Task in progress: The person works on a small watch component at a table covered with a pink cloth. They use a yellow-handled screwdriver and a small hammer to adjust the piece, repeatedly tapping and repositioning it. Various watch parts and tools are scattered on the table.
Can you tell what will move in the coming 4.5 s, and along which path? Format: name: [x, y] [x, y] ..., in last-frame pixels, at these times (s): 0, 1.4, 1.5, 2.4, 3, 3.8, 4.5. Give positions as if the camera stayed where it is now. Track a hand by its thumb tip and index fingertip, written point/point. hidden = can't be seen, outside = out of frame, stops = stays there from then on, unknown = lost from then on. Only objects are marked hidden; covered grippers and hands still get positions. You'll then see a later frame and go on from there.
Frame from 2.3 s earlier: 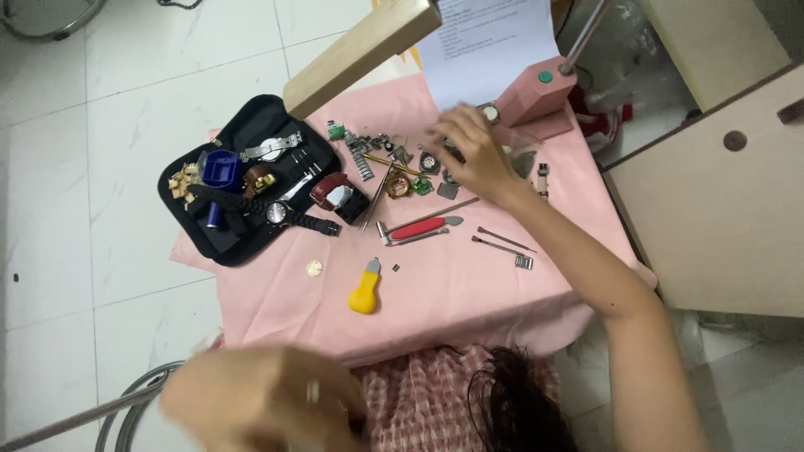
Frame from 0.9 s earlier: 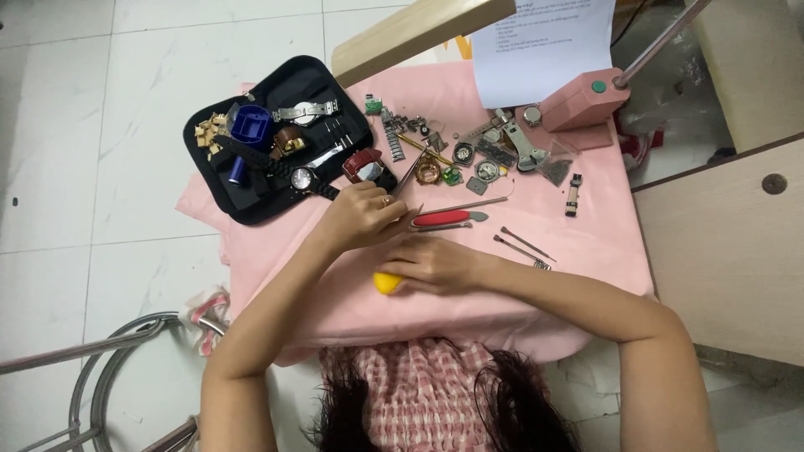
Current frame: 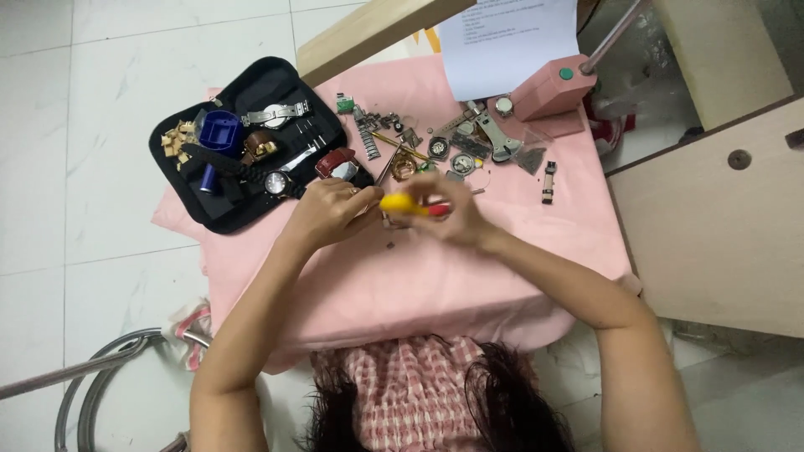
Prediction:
yellow-handled screwdriver tool: [402, 203] [411, 210] [409, 213] [411, 211] [399, 228] [399, 230] [390, 240]
left hand: [379, 202]/[372, 201] [381, 254]/[375, 250] [383, 255]/[376, 251] [384, 257]/[376, 251] [365, 250]/[372, 230] [375, 255]/[397, 225] [378, 266]/[395, 232]
right hand: [402, 220]/[399, 182] [398, 218]/[405, 189] [398, 220]/[403, 191] [398, 220]/[403, 191] [392, 237]/[379, 216] [391, 250]/[363, 236] [399, 262]/[361, 239]

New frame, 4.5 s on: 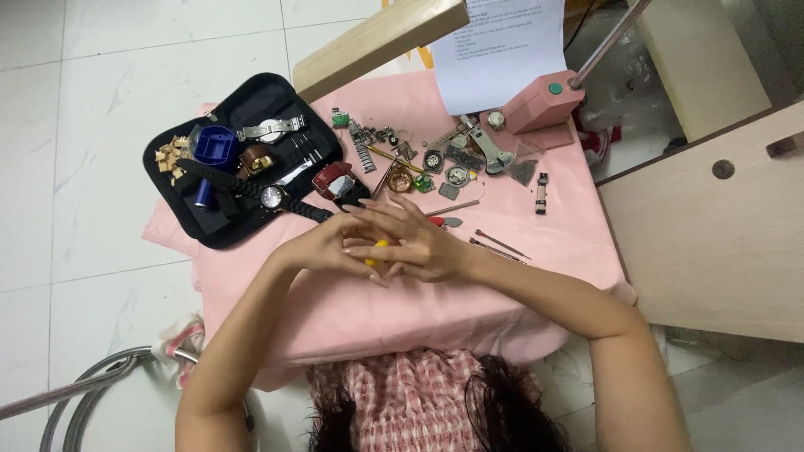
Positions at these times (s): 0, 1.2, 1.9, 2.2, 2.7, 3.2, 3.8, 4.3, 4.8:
yellow-handled screwdriver tool: [378, 251] [388, 257] [388, 252] [382, 250] [396, 259] [403, 249] [405, 249] [398, 241] [398, 239]
small metal hammer: [433, 212] [433, 212] [433, 212] [433, 212] [420, 220] [414, 204] [419, 199] [426, 178] [439, 202]
red-handled case knife: [436, 221] [436, 221] [436, 221] [436, 221] [436, 221] [416, 210] [412, 208] [435, 224] [435, 224]
left hand: [366, 278]/[382, 243] [393, 245]/[393, 238] [396, 255]/[406, 231] [391, 251]/[402, 241] [407, 251]/[416, 255] [419, 243]/[421, 256] [430, 250]/[419, 259] [425, 240]/[410, 257] [428, 241]/[415, 257]
right hand: [386, 273]/[349, 250] [522, 236]/[526, 230] [432, 234]/[432, 213] [458, 207]/[459, 189] [423, 230]/[427, 212] [414, 213]/[417, 198] [429, 210]/[436, 201] [441, 185]/[442, 190] [448, 179]/[459, 209]

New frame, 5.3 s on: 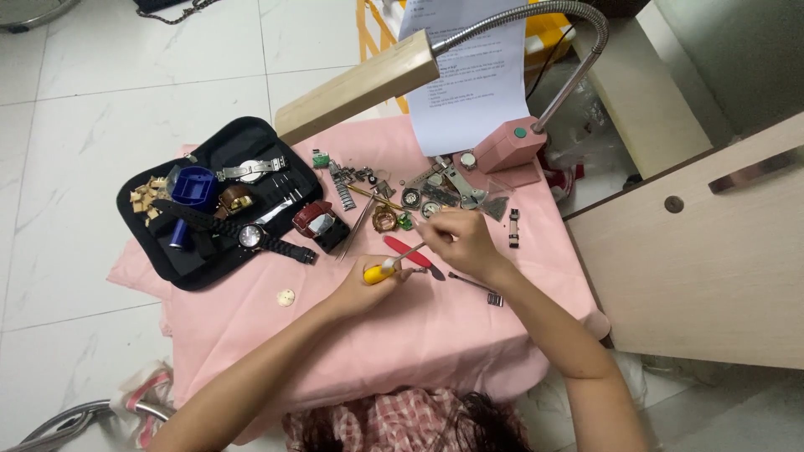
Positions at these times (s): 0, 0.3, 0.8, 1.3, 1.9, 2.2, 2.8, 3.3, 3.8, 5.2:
small metal hammer: [411, 251] [411, 249] [422, 251] [415, 254] [415, 251] [426, 252] [430, 249] [416, 260] [420, 248] outside
right hand: [418, 225]/[438, 247] [419, 220]/[439, 243] [420, 226]/[434, 250] [422, 220]/[440, 243] [422, 216]/[441, 239] [422, 224]/[437, 248] [424, 221]/[439, 244] [419, 228]/[436, 246] [418, 218]/[432, 237] outside

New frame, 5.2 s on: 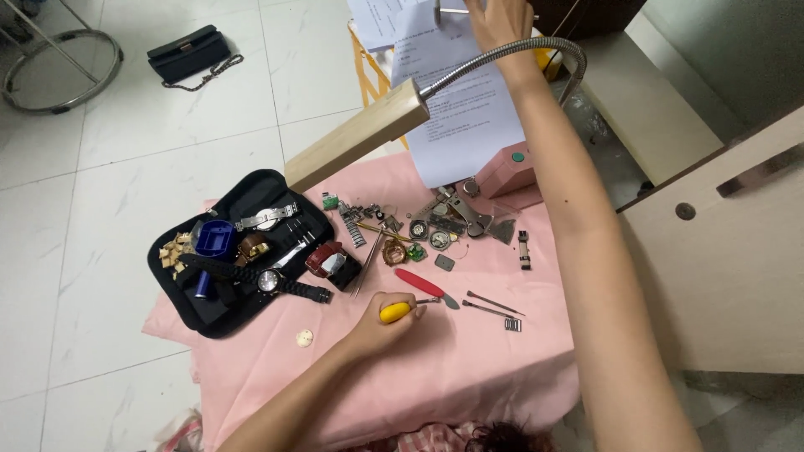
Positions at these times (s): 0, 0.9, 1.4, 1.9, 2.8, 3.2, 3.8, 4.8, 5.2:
small metal hammer: [462, 11] [465, 10] [462, 35] [461, 43] [438, 196] [415, 288] [411, 276] [416, 284] [413, 278]
right hand: outside outside [461, 7]/[470, 5] [458, 19]/[480, 8] [449, 168]/[467, 189] [416, 258]/[436, 270] [420, 249]/[440, 270] [420, 249]/[445, 268] [410, 252]/[438, 263]

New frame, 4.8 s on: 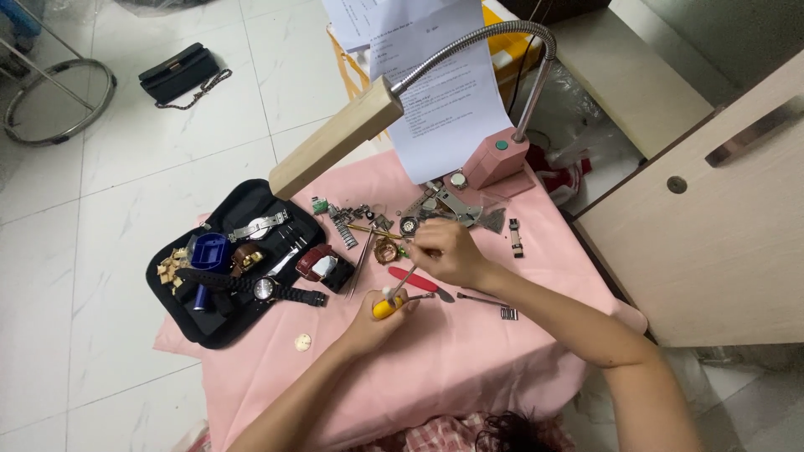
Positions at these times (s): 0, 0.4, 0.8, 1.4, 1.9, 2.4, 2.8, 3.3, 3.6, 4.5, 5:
right hand: [405, 244]/[432, 260] [394, 247]/[424, 256] [400, 246]/[416, 267] [395, 253]/[422, 263] [387, 259]/[423, 265] [397, 256]/[417, 266] [390, 246]/[410, 253] [393, 245]/[408, 256] [393, 249]/[413, 258] [396, 246]/[412, 257] [389, 255]/[415, 263]

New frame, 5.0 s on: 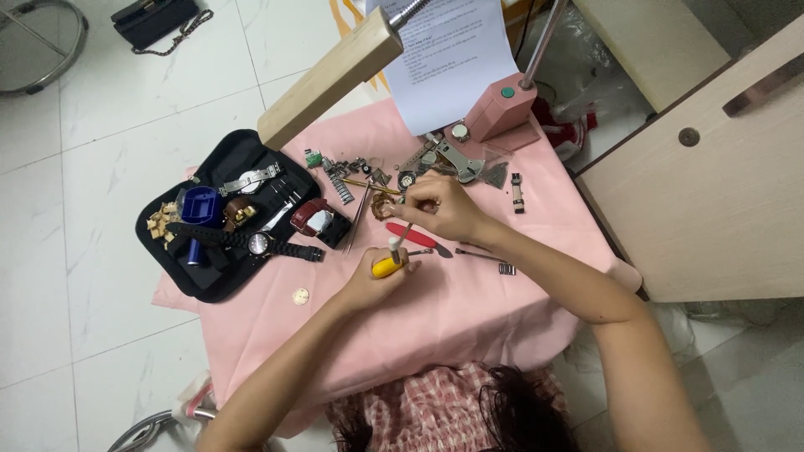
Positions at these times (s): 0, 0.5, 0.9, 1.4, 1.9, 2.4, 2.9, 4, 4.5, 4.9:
small metal hammer: [406, 232] [403, 233] [396, 218] [424, 223] [412, 262] [394, 261] [385, 261] [397, 247] [424, 240] [424, 248]
left hand: [415, 270]/[405, 276] [414, 270]/[404, 279] [414, 271]/[402, 278] [413, 265]/[402, 273] [405, 267]/[403, 270] [404, 259]/[398, 266] [406, 266]/[400, 264] [405, 264]/[401, 263] [407, 252]/[400, 258] [412, 253]/[403, 260]
right hand: [391, 210]/[418, 219] [398, 200]/[418, 210] [395, 204]/[408, 209] [445, 235]/[434, 237] [434, 270]/[424, 268] [421, 268]/[413, 264] [423, 272]/[405, 267] [428, 260]/[418, 256] [439, 252]/[435, 262] [434, 258]/[436, 265]

